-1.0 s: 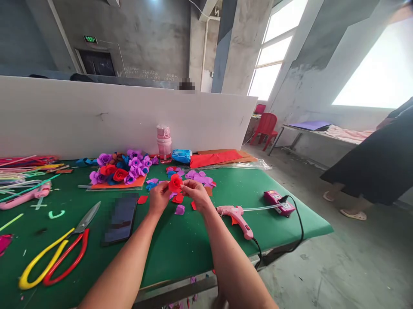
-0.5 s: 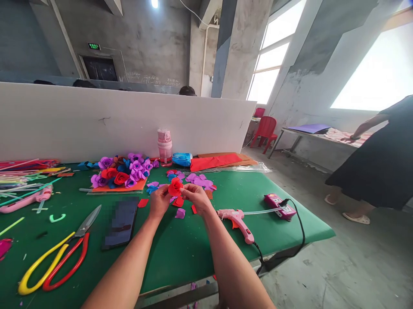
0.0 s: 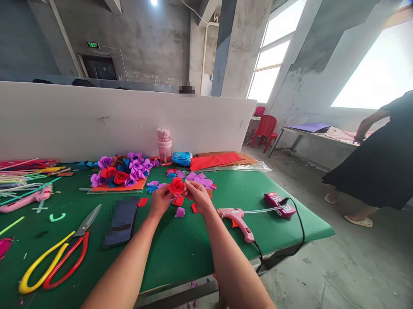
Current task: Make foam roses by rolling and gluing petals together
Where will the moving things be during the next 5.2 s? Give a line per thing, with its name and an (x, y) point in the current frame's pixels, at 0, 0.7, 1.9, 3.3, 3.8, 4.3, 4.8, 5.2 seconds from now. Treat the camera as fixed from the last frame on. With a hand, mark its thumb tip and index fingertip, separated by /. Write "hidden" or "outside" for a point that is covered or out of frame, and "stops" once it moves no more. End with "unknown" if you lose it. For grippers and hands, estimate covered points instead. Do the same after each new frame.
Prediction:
red foam rose: (177, 186) (175, 186) (177, 186) (162, 177) (181, 182) stops
left hand: (173, 191)/(177, 190) (174, 191)/(177, 191) (175, 190)/(177, 191) (171, 183)/(173, 185) (184, 192)/(182, 198) stops
right hand: (186, 180)/(185, 190) (182, 185)/(183, 192) (182, 188)/(184, 190) (182, 184)/(182, 189) (184, 185)/(182, 180) (188, 183)/(185, 182) (188, 184)/(185, 182) (193, 181)/(189, 178)

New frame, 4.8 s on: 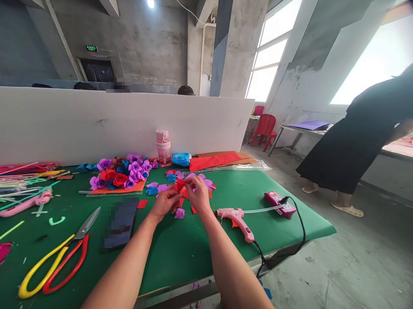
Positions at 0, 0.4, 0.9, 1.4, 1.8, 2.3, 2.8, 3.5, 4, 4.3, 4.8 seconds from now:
red foam rose: (180, 185) (180, 184) (176, 182) (179, 185) (181, 183) (180, 183) (181, 182) (176, 183) (163, 175) (176, 174) (169, 183)
left hand: (184, 195)/(182, 200) (184, 194)/(182, 200) (180, 191)/(179, 194) (178, 191)/(181, 193) (180, 192)/(181, 194) (178, 192)/(180, 194) (178, 191)/(179, 194) (178, 191)/(180, 192) (167, 183)/(171, 185) (176, 182)/(175, 183) (171, 190)/(172, 187)
right hand: (188, 184)/(184, 183) (192, 182)/(188, 179) (183, 184)/(182, 189) (180, 187)/(179, 196) (184, 233)/(188, 249) (186, 230)/(191, 240) (184, 227)/(188, 239) (196, 191)/(192, 201) (127, 260)/(124, 274) (92, 299)/(102, 303) (148, 225)/(142, 238)

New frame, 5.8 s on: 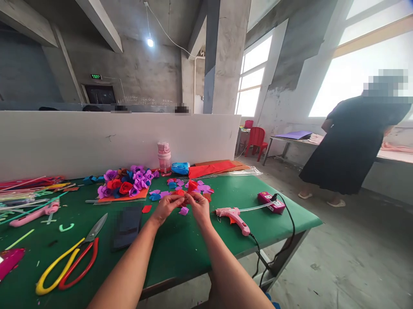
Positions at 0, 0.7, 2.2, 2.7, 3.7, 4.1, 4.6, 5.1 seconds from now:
red foam rose: (192, 186) (180, 199) (183, 196) (181, 192) (181, 193) (181, 191) (181, 190) (179, 196)
left hand: (185, 199)/(188, 202) (173, 193)/(175, 197) (175, 192)/(177, 193) (176, 193)/(177, 194) (178, 193)/(177, 194) (176, 194)/(176, 191) (184, 196)/(186, 195) (176, 198)/(181, 195)
right hand: (188, 194)/(186, 198) (195, 193)/(194, 200) (189, 204)/(189, 205) (189, 201)/(188, 203) (187, 201)/(186, 203) (186, 199)/(186, 202) (183, 199)/(183, 201) (191, 194)/(187, 195)

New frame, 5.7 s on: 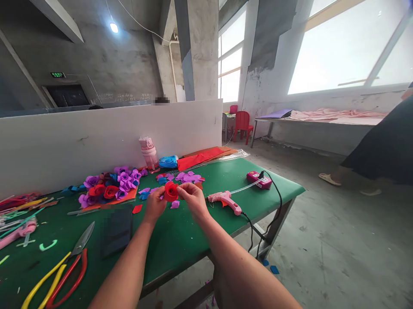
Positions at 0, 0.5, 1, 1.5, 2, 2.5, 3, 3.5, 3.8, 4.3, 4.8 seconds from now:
left hand: (171, 193)/(174, 189) (173, 194)/(175, 189) (173, 194)/(176, 190) (169, 194)/(174, 189) (172, 195)/(176, 191) (174, 196)/(177, 194) (176, 195)/(179, 201) (174, 195)/(177, 197) (174, 195)/(178, 194) (175, 196)/(178, 198) (177, 196)/(179, 194)

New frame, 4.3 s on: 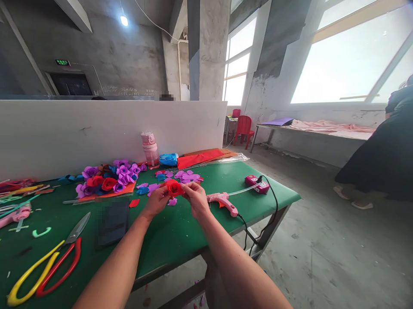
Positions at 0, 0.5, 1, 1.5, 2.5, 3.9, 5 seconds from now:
left hand: (174, 193)/(176, 195) (175, 192)/(177, 191) (167, 188)/(172, 186) (167, 187)/(169, 188) (172, 190)/(174, 188) (168, 187)/(168, 188) (168, 188)/(169, 186)
right hand: (181, 185)/(184, 189) (181, 184)/(185, 186) (185, 183)/(188, 186) (176, 185)/(176, 188) (177, 185)/(179, 189) (178, 185)/(180, 190) (177, 185)/(175, 190)

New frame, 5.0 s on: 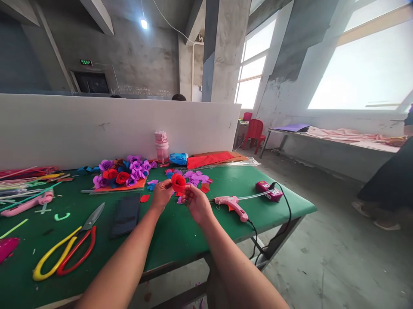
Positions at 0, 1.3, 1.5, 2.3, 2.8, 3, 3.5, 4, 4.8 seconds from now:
red foam rose: (178, 183) (180, 184) (181, 185) (179, 185) (182, 186) (183, 186) (180, 183) (175, 173) (181, 183)
right hand: (189, 184)/(186, 188) (185, 189)/(184, 190) (184, 188)/(182, 191) (195, 180)/(189, 182) (191, 182)/(190, 187) (191, 183)/(191, 188) (200, 179)/(199, 186) (190, 184)/(191, 186) (191, 183)/(189, 187)

